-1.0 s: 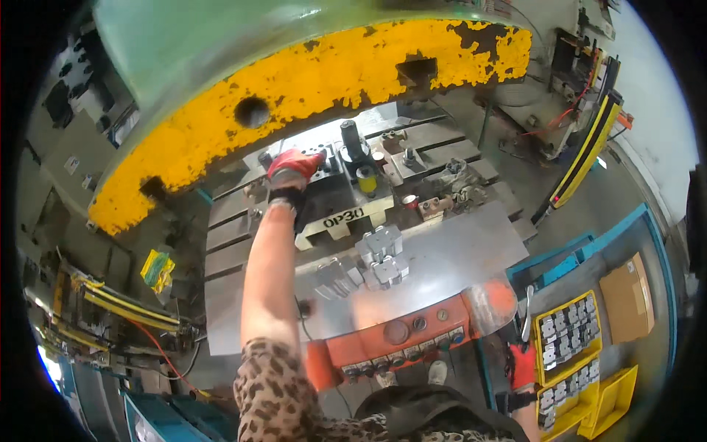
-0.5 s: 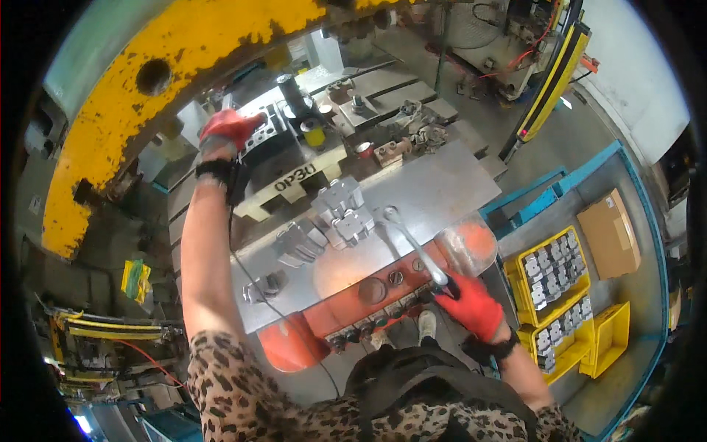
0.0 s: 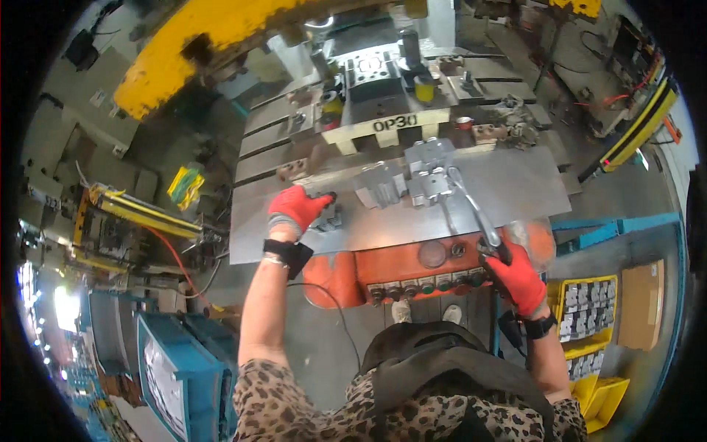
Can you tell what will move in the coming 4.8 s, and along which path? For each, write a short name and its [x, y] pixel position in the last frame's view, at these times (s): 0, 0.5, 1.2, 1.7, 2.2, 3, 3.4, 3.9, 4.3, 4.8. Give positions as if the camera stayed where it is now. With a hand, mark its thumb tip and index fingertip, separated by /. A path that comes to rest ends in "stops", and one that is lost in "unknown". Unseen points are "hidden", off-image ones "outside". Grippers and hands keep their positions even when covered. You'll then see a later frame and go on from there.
long metal pickup tongs: [476, 213] [468, 187] [390, 72] [383, 75] [576, 210] hidden hidden [546, 259] [559, 289] [471, 212]
small stamped metal plate: hidden [412, 150] [360, 59] [352, 63] [364, 62] [364, 62] [364, 62] [364, 62] [350, 87] [331, 123]
left hand: [327, 201]/[303, 204] [317, 206]/[295, 208] [292, 248]/[278, 236] [294, 251]/[279, 239] [289, 298]/[287, 293] [327, 283]/[326, 285] [326, 296]/[323, 300] [318, 105]/[298, 108] [381, 56]/[363, 56] [335, 129]/[315, 128]
right hand: [485, 260]/[488, 242] [479, 235]/[474, 226] [383, 94]/[397, 105] [393, 106]/[400, 110] [552, 251]/[560, 240] [525, 252]/[524, 246] [524, 252]/[522, 247] [531, 280]/[534, 275] [534, 326]/[547, 318] [477, 255]/[484, 232]

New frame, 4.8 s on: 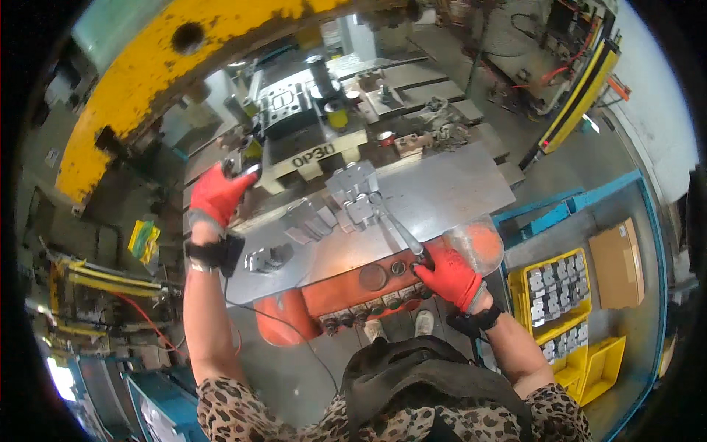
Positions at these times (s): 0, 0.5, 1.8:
long metal pickup tongs: [401, 231] [415, 232] [302, 105]
small stamped metal plate: [249, 171] [267, 258] [269, 255]
small stamped metal plate: hidden [361, 209] [282, 98]
left hand: [253, 177]/[237, 177] [270, 250]/[247, 259] [275, 278]/[252, 237]
right hand: [415, 272]/[419, 248] [440, 281]/[441, 259] [301, 136]/[318, 139]

